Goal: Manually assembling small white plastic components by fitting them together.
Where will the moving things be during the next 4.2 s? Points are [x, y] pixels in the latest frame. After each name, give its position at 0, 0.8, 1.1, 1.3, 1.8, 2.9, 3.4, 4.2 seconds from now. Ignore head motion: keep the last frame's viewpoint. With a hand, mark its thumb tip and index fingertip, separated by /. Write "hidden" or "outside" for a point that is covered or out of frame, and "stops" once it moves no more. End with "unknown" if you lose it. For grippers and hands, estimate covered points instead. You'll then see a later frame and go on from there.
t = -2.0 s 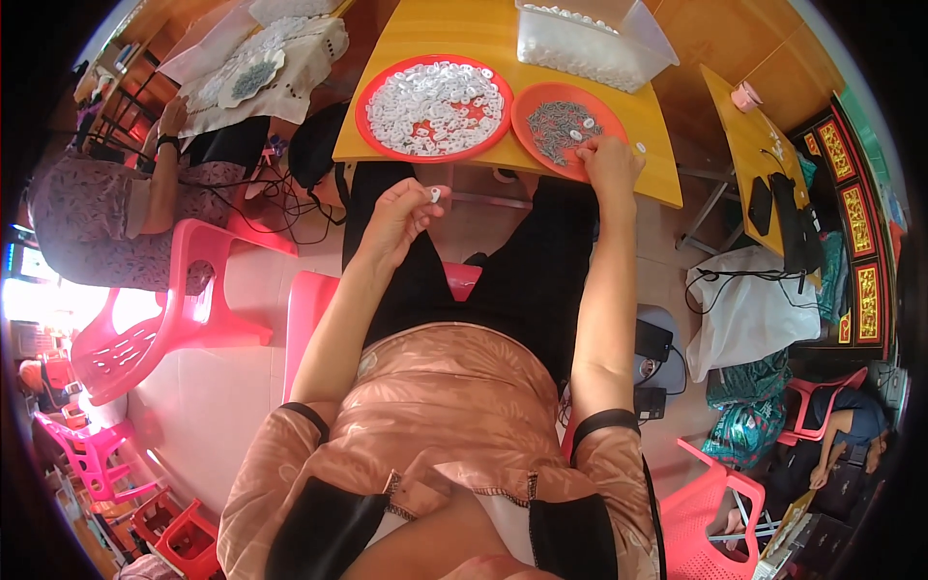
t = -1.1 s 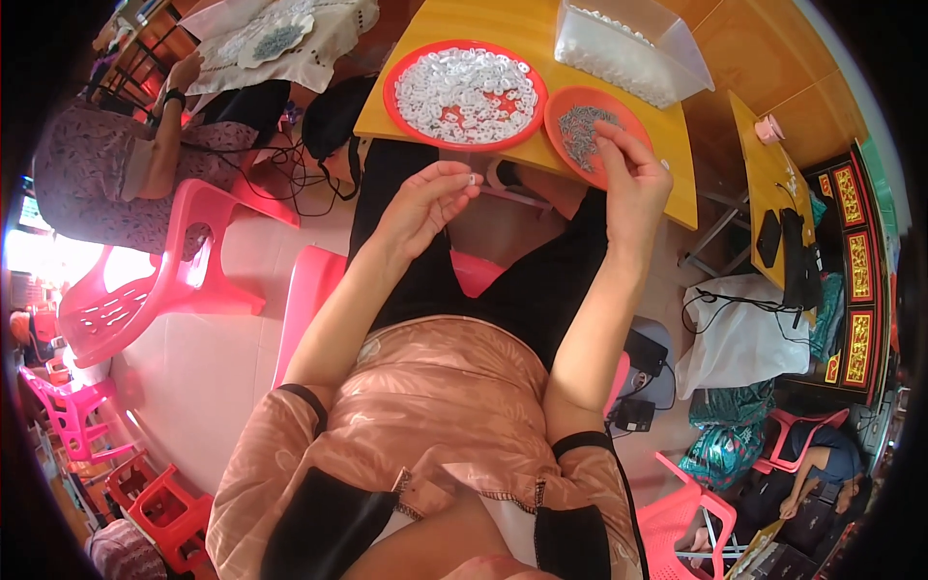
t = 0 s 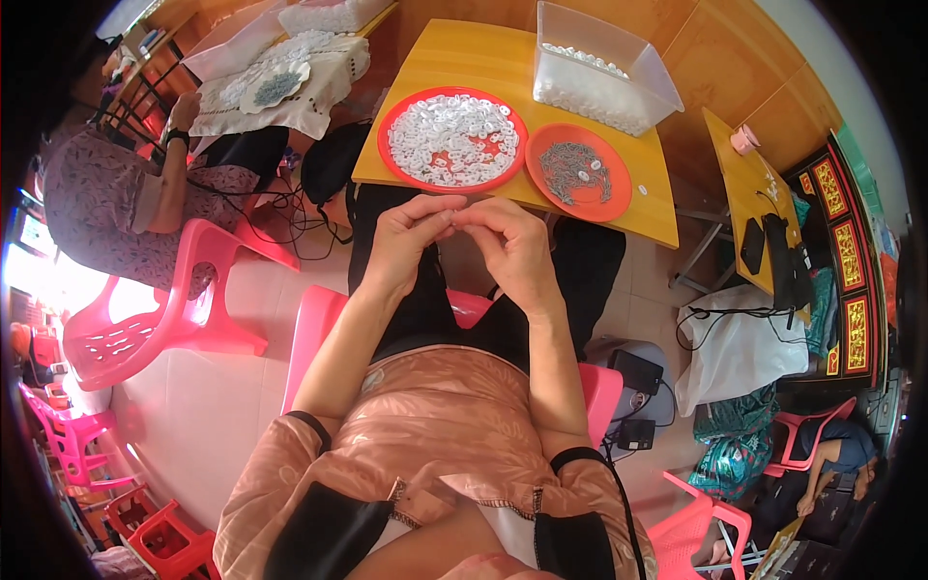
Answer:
small white plastic piece: [466, 223] [459, 217] [458, 217] [459, 219] [455, 221] [454, 207] [460, 211] [464, 206]
right hand: [476, 223]/[471, 213] [478, 219]/[473, 200] [479, 219]/[474, 199] [481, 218]/[477, 200] [473, 218]/[491, 220] [468, 216]/[464, 212] [474, 213]/[473, 214] [503, 226]/[514, 229]

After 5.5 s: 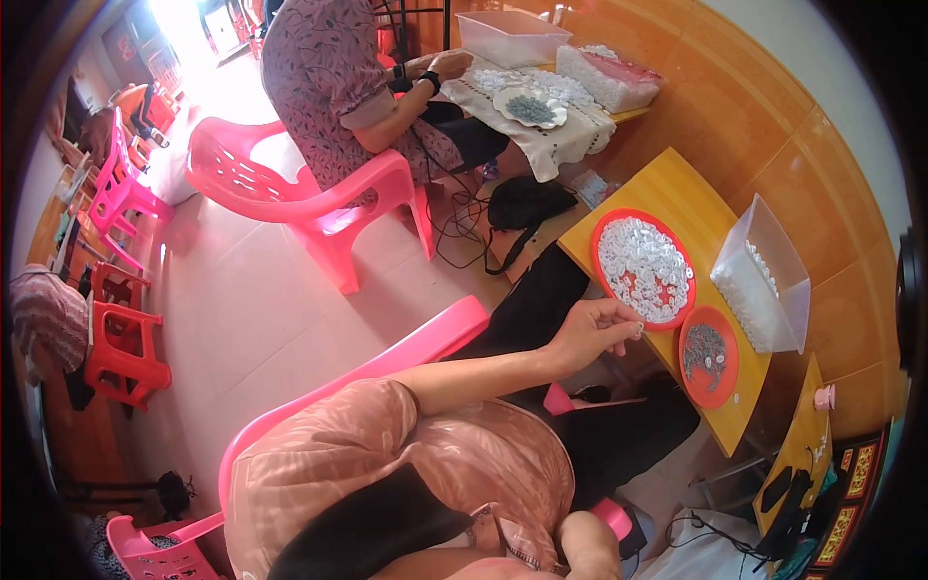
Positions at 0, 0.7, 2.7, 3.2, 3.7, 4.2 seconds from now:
small white plastic piece: [639, 329] [611, 270] [628, 322] [629, 322] [633, 332] [641, 350]
small white plastic piece: hidden hidden [642, 328] [643, 327] [642, 334] [644, 349]
left hand: [638, 329]/[641, 326] [607, 270]/[612, 266] [626, 319]/[630, 317] [627, 320]/[631, 316] [631, 330]/[632, 324] [634, 346]/[634, 339]
right hand: outside [648, 290]/[649, 285] [649, 339]/[634, 334] [646, 339]/[636, 338] [645, 348]/[645, 349] [649, 363]/[652, 360]

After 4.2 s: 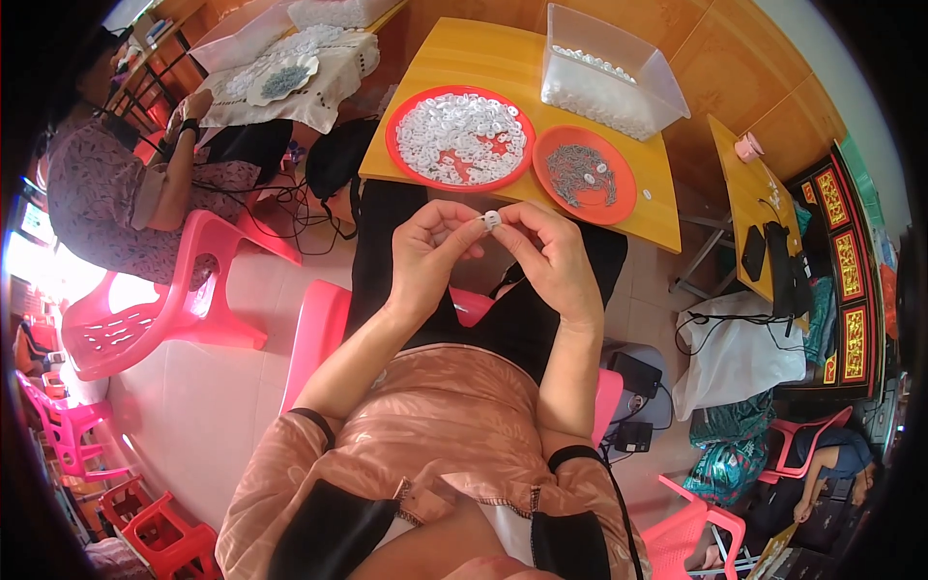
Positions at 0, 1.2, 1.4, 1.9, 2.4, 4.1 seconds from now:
small white plastic piece: [489, 222] [471, 222] [482, 217] [486, 214] [480, 214] [439, 207]
small white plastic piece: [492, 219] [472, 221] [482, 217] [486, 214] [480, 214] [439, 207]
left hand: [478, 223]/[476, 216] [473, 222]/[492, 204] [480, 219]/[498, 208] [479, 210]/[507, 197] [472, 212]/[500, 202] [429, 211]/[456, 193]
right hand: [504, 229]/[507, 223] [488, 217]/[472, 219] [487, 219]/[472, 225] [482, 220]/[485, 209] [472, 222]/[485, 214] [609, 498]/[591, 492]

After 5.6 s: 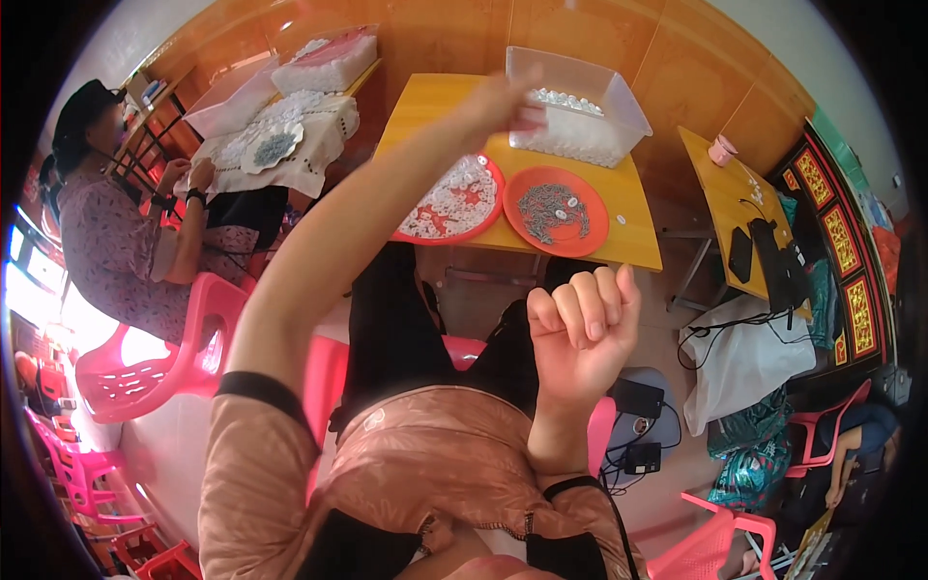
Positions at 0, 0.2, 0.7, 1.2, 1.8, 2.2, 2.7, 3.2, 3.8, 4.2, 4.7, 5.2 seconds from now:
left hand: [540, 89]/[541, 106] [515, 108]/[513, 116] [473, 192]/[469, 190] [488, 191]/[477, 188] [479, 195]/[479, 193] [477, 193]/[470, 191] [478, 217]/[481, 209] [443, 246]/[446, 232] [441, 247]/[449, 233] [443, 250]/[451, 242] stops
right hand: [633, 269]/[620, 321] [636, 265]/[624, 316] [632, 253]/[621, 296] [640, 205]/[627, 219] [570, 230]/[573, 227] [568, 233]/[574, 235] [573, 209]/[572, 208] [462, 263]/[450, 245] [471, 259]/[465, 246] [472, 255]/[465, 243] [466, 258]/[465, 239] [463, 259]/[462, 238]

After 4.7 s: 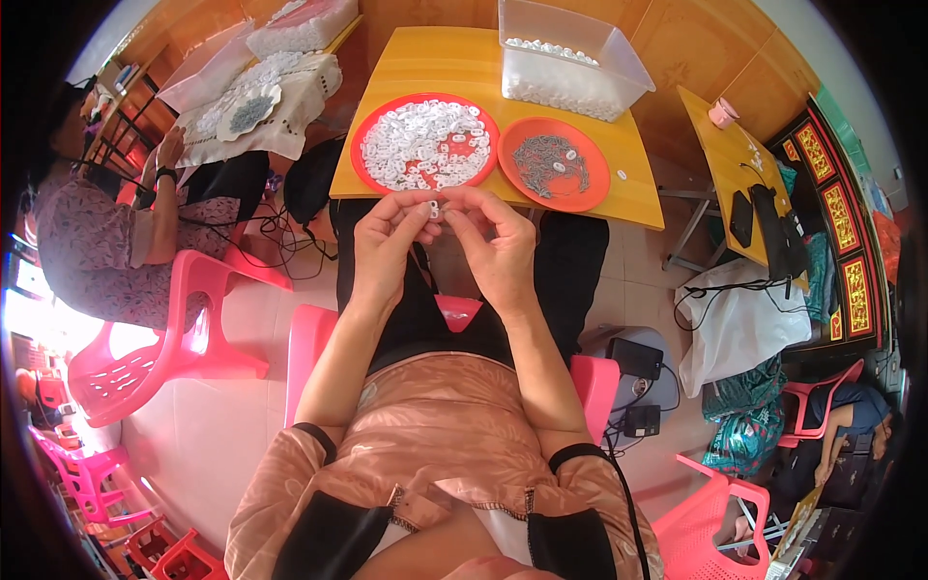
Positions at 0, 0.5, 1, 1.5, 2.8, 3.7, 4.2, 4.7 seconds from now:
small white plastic piece: [434, 209] [435, 209] [438, 214] [443, 214] [409, 205] [437, 214] [439, 217] [427, 212]
small white plastic piece: hidden hidden hidden hidden hidden [440, 181] [442, 205] [442, 201]
left hand: [428, 207]/[436, 196] [430, 209]/[437, 196] [435, 213]/[439, 203] [441, 216]/[445, 209] [402, 200]/[408, 191] [429, 209]/[437, 203] [427, 210]/[432, 202] [424, 209]/[420, 201]
right hand: [456, 215]/[454, 194] [452, 216]/[450, 193] [455, 213]/[473, 209] [458, 215]/[480, 219] [471, 141]/[470, 144] [455, 180]/[445, 174] [459, 206]/[456, 199] [460, 204]/[460, 192]

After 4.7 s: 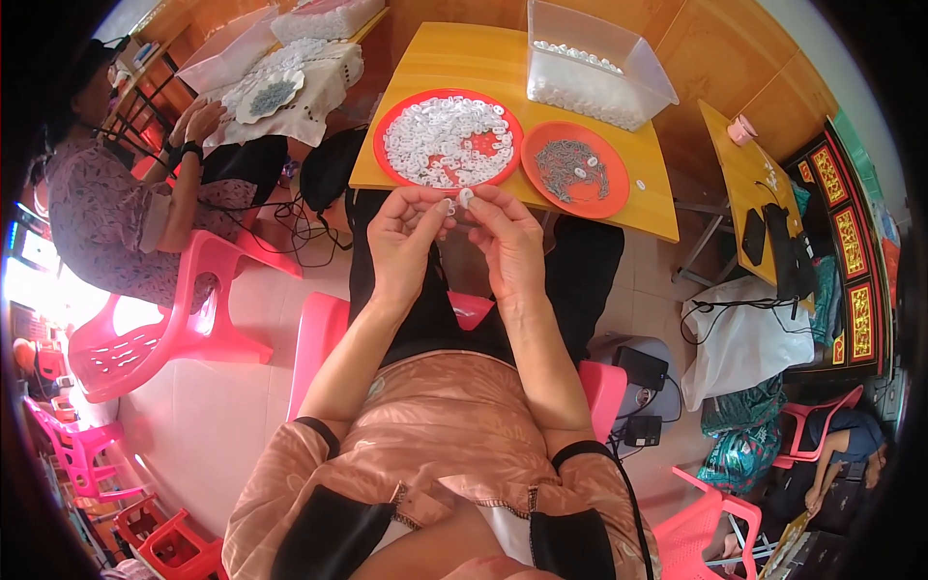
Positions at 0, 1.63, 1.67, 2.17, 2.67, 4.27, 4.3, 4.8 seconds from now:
small white plastic piece: [465, 197] [446, 219] [443, 218] [447, 212] [440, 216] [441, 218] stops
left hand: [448, 204]/[444, 196] [452, 227]/[475, 214] [448, 225]/[472, 212] [442, 217]/[465, 203] [422, 212]/[461, 197] [421, 213]/[463, 199] [422, 214]/[464, 199] [426, 215]/[470, 207]
right hand: [484, 201]/[483, 190] [464, 225]/[495, 224] [463, 221]/[490, 221] [461, 214]/[448, 228] [441, 230]/[453, 224] [437, 231]/[458, 230] stops

